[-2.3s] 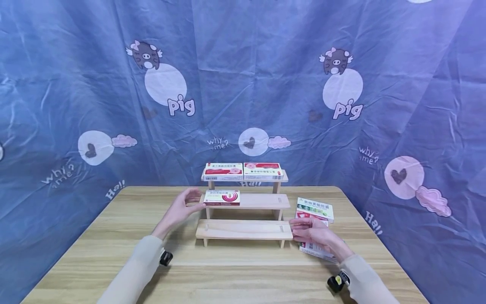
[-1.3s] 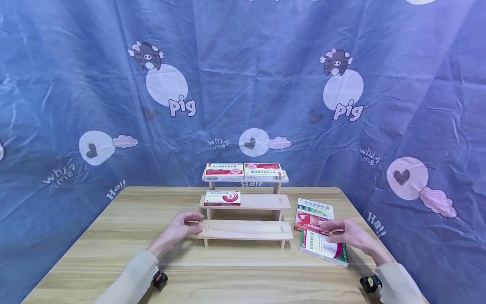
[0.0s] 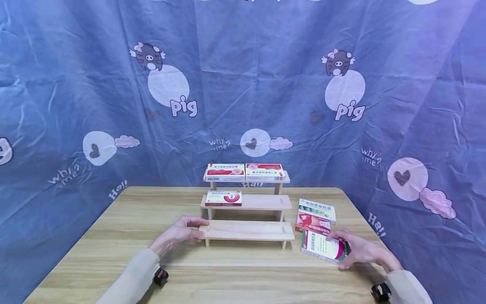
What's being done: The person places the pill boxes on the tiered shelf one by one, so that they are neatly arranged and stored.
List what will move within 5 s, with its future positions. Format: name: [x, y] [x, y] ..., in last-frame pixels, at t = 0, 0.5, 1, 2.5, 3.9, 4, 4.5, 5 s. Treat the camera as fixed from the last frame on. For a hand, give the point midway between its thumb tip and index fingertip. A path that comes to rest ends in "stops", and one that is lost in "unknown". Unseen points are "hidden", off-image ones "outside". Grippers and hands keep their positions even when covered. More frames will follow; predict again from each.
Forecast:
white pill box with magenta and green curves: [323, 247] [324, 245] [320, 238] [287, 217] [266, 200] stops
right hand: [341, 257] [343, 252] [339, 243] [307, 222] [284, 204] stops

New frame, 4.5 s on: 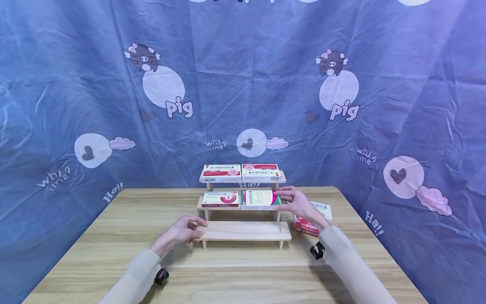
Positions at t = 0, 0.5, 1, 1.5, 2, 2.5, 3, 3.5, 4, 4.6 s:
right hand: [281, 200] [279, 202] [282, 201] [295, 199] [307, 206] [317, 215] [324, 221] [325, 226] [323, 229] [319, 234]

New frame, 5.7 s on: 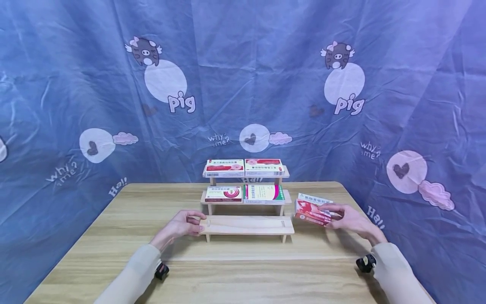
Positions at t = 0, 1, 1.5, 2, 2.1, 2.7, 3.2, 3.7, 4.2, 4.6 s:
red pill box: [314, 213] [300, 223] [287, 223] [274, 223] [271, 224] [257, 225] [247, 226] [238, 225] [232, 225] [224, 224]
right hand: [331, 220] [319, 229] [305, 229] [291, 229] [288, 230] [274, 231] [263, 232] [254, 230] [245, 229] [238, 227]

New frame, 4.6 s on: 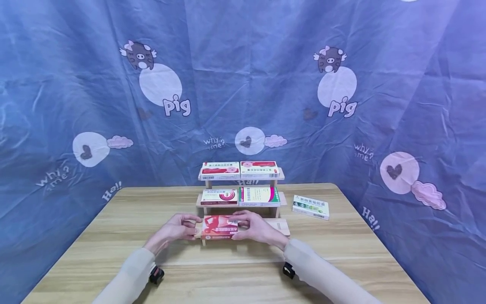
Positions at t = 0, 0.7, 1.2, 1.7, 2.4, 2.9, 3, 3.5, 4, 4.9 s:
right hand: [234, 230] [233, 229] [235, 227] [243, 226] [272, 220] [295, 211] [297, 210] [304, 211] [313, 207] [322, 210]

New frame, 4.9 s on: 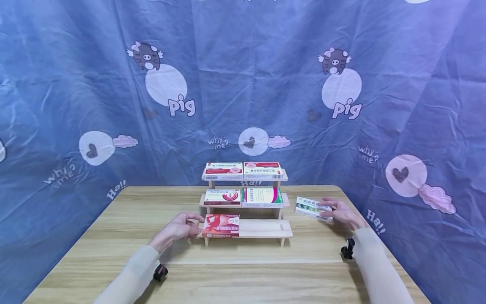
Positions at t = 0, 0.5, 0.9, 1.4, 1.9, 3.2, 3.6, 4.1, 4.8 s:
white pill box with green picture strip: [314, 209] [312, 209] [311, 211] [312, 213] [313, 216] [290, 224] [279, 225] [275, 222] [267, 221]
right hand: [326, 213] [327, 220] [329, 222] [332, 224] [336, 226] [315, 233] [303, 233] [298, 232] [289, 233]

